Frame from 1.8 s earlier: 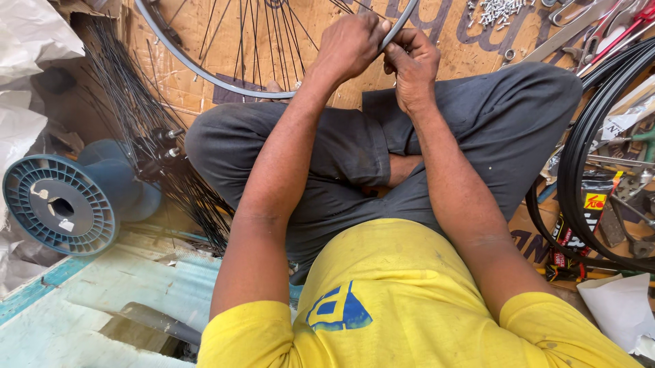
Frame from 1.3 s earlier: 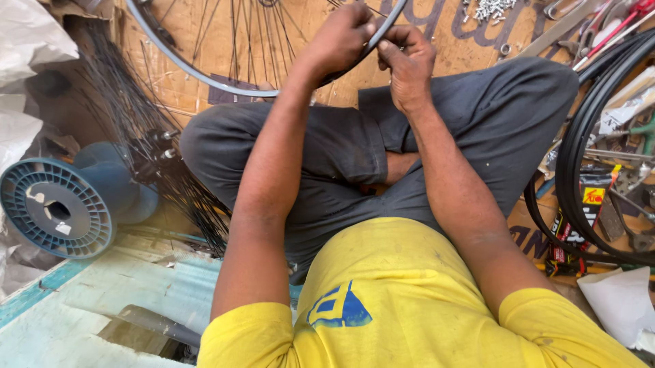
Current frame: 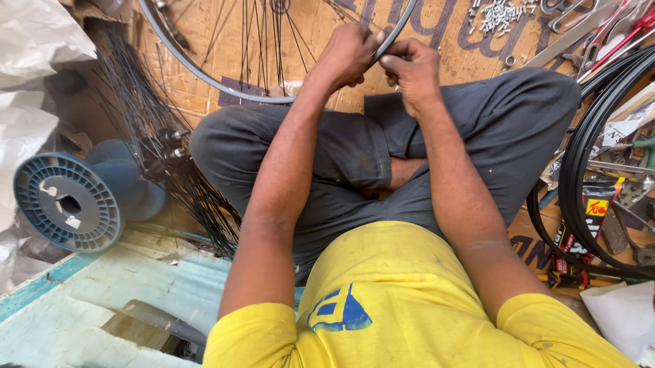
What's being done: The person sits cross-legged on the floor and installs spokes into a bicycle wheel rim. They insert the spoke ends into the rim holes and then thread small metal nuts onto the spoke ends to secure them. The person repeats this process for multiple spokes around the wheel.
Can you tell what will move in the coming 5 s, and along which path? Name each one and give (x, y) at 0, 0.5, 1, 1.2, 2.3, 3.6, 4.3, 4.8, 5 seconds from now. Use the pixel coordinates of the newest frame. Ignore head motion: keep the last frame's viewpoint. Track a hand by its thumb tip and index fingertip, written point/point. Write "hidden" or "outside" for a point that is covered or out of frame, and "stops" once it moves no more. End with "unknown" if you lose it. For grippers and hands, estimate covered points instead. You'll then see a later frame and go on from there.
bicycle wheel with grey rim and black spokes: (276, 31) (271, 29) (290, 36) (289, 36) (280, 42) (285, 39) (277, 30) (280, 37) (278, 38)
handful of small silver spoke nuts: hidden (423, 58) (436, 53) (429, 59) (389, 79) hidden hidden (393, 71) (397, 67)
left hand: (382, 33)/(371, 50) (357, 65)/(347, 71) (347, 87)/(337, 89) (341, 87)/(337, 88) (344, 66)/(333, 51) (364, 48)/(352, 43) (368, 29)/(360, 30) (372, 32)/(366, 42) (368, 30)/(359, 36)
right hand: (387, 55)/(391, 52) (431, 47)/(429, 35) (452, 39)/(453, 28) (439, 39)/(432, 39) (385, 57)/(387, 65) (387, 56)/(388, 66) (390, 62)/(391, 56) (373, 63)/(376, 63) (378, 60)/(382, 56)

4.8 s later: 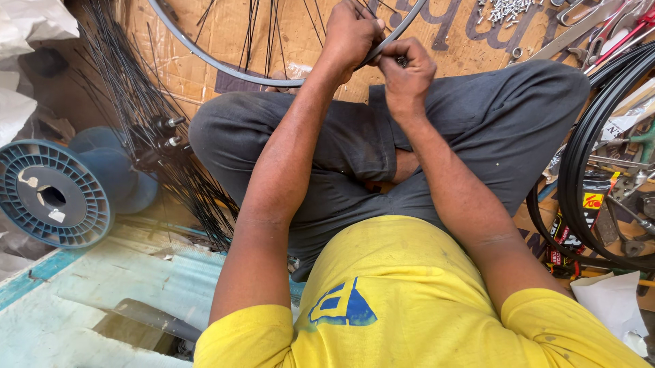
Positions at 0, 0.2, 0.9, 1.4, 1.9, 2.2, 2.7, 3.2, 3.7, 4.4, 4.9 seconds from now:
bicycle wheel with grey rim and black spokes: (285, 26) (282, 26) (283, 31) (287, 30) (283, 6) outside (282, 7) (281, 8) (283, 1) (295, 1) (312, 1)
handful of small silver spoke nuts: (402, 61) (407, 58) (404, 55) (405, 53) (406, 47) (407, 47) (407, 47) (407, 47) (424, 43) (446, 39) (456, 33)
left hand: (381, 20)/(374, 31) (377, 18)/(368, 25) (377, 21)/(372, 32) (378, 26)/(368, 32) (378, 32)/(373, 41) (381, 33)/(375, 40) (385, 25)/(371, 41) (387, 29)/(376, 41) (387, 30)/(372, 41) (333, 76)/(321, 75) (347, 84)/(335, 85)
right hand: (381, 53)/(385, 54) (387, 50)/(391, 46) (379, 47)/(388, 50) (381, 50)/(392, 48) (379, 52)/(385, 46) (382, 50)/(388, 43) (384, 51)/(390, 43) (386, 51)/(391, 45) (393, 56)/(395, 50) (461, 16)/(458, 8) (472, 9)/(473, 2)

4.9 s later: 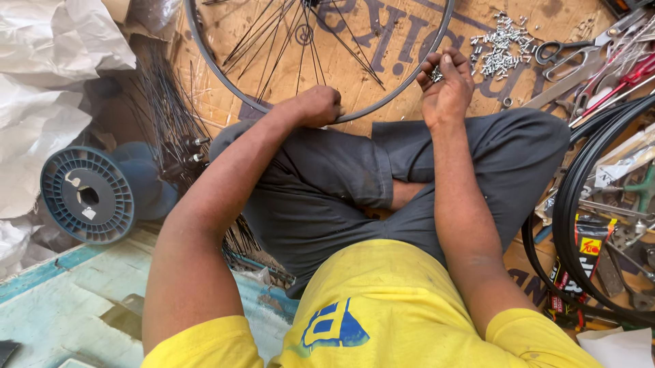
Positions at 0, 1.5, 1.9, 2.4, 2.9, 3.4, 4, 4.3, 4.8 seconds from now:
bicycle wheel with grey rim and black spokes: (317, 41) (298, 37) (302, 49) (288, 50) (291, 53) (291, 53) (292, 51) (294, 51) (288, 52)
handful of small silver spoke nuts: (436, 74) (408, 86) (413, 71) (393, 90) (388, 91) (389, 88) (390, 89) (390, 87) (390, 77)
left hand: (342, 110)/(333, 111) (319, 6)/(331, 11) (362, 64)/(358, 67) (367, 60)/(356, 53) (368, 58)/(360, 57) (367, 58)/(359, 58) (367, 56)/(358, 57) (364, 54)/(359, 56) (361, 59)/(352, 48)
right hand: (448, 55)/(449, 50) (416, 63)/(415, 63) (420, 52)/(423, 48) (379, 83)/(379, 79) (372, 85)/(374, 83) (370, 82)/(376, 82) (370, 81)/(379, 83) (373, 82)/(377, 83) (365, 78)/(378, 74)

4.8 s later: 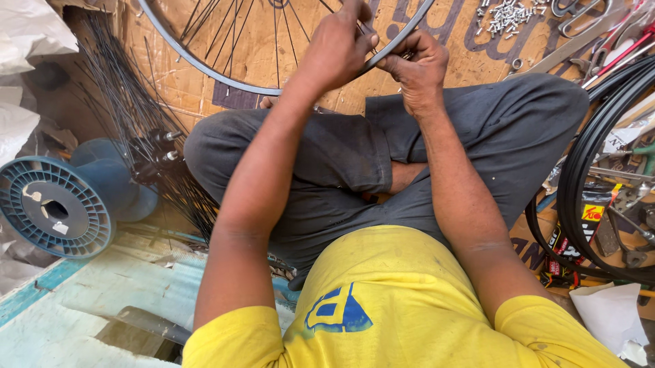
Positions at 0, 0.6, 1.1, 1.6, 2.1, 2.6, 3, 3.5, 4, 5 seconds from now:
bicycle wheel with grey rim and black spokes: (283, 29) (294, 20) (324, 9) (302, 26) (288, 34) (282, 39) (278, 37) (278, 33) (292, 34) (292, 39)
handful of small silver spoke nuts: (407, 55) hidden hidden hidden (395, 63) (388, 64) (391, 65) (423, 40) (432, 42) (416, 69)
left hand: (372, 33)/(360, 19) (379, 47)/(373, 42) (381, 58)/(375, 69) (371, 40)/(368, 43) (366, 50)/(358, 56) (364, 46)/(353, 54) (357, 52)/(356, 57) (361, 60)/(348, 68) (350, 80)/(344, 84) (375, 37)/(364, 35)
right hand: (378, 57)/(393, 52) (378, 60)/(391, 57) (372, 75)/(383, 74) (370, 61)/(380, 59) (366, 64)/(376, 59) (366, 64)/(371, 63) (369, 66)/(371, 64) (432, 22)/(430, 12) (447, 19)/(442, 13) (420, 46)/(419, 36)

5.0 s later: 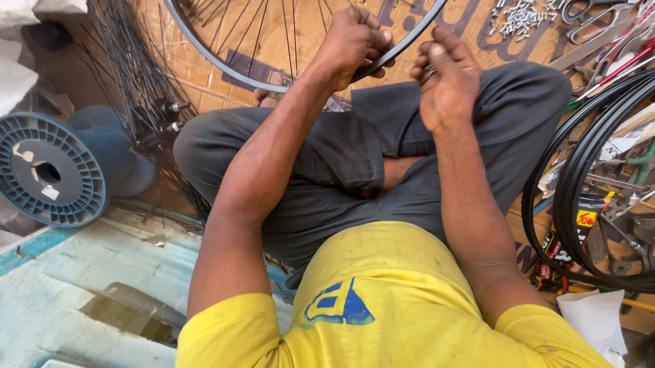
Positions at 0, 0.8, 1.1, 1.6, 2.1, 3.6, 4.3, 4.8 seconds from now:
handful of small silver spoke nuts: (430, 70) (412, 70) (412, 69) (412, 70) (416, 70) (416, 68) (412, 63) (409, 62)
left hand: (389, 33)/(378, 29) (384, 35)/(370, 28) (382, 35)/(371, 27) (385, 33)/(372, 26) (385, 35)/(373, 29) (387, 36)/(374, 29) (383, 48)/(380, 53) (393, 38)/(377, 50)
right hand: (436, 46)/(435, 36) (388, 64)/(393, 62) (391, 61)/(394, 59) (392, 60)/(397, 61) (396, 62)/(400, 61) (390, 62)/(401, 62) (386, 60)/(394, 59) (391, 59)/(395, 58)

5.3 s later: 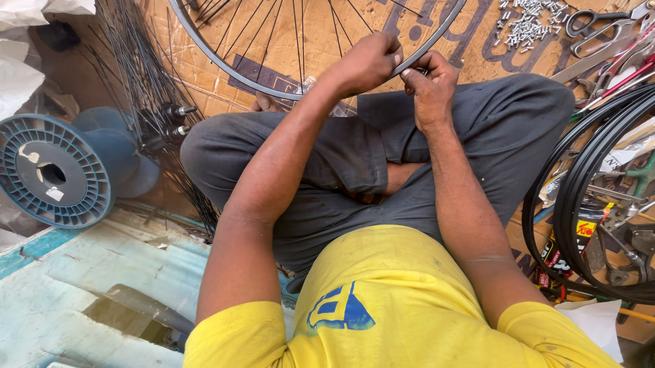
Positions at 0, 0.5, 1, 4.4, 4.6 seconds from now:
left hand: (403, 53)/(395, 60) (409, 55)/(391, 64) (407, 59)/(396, 67) outside outside
right hand: (407, 73)/(410, 69) (411, 76)/(413, 74) (413, 76)/(415, 74) outside (340, 69)/(340, 43)

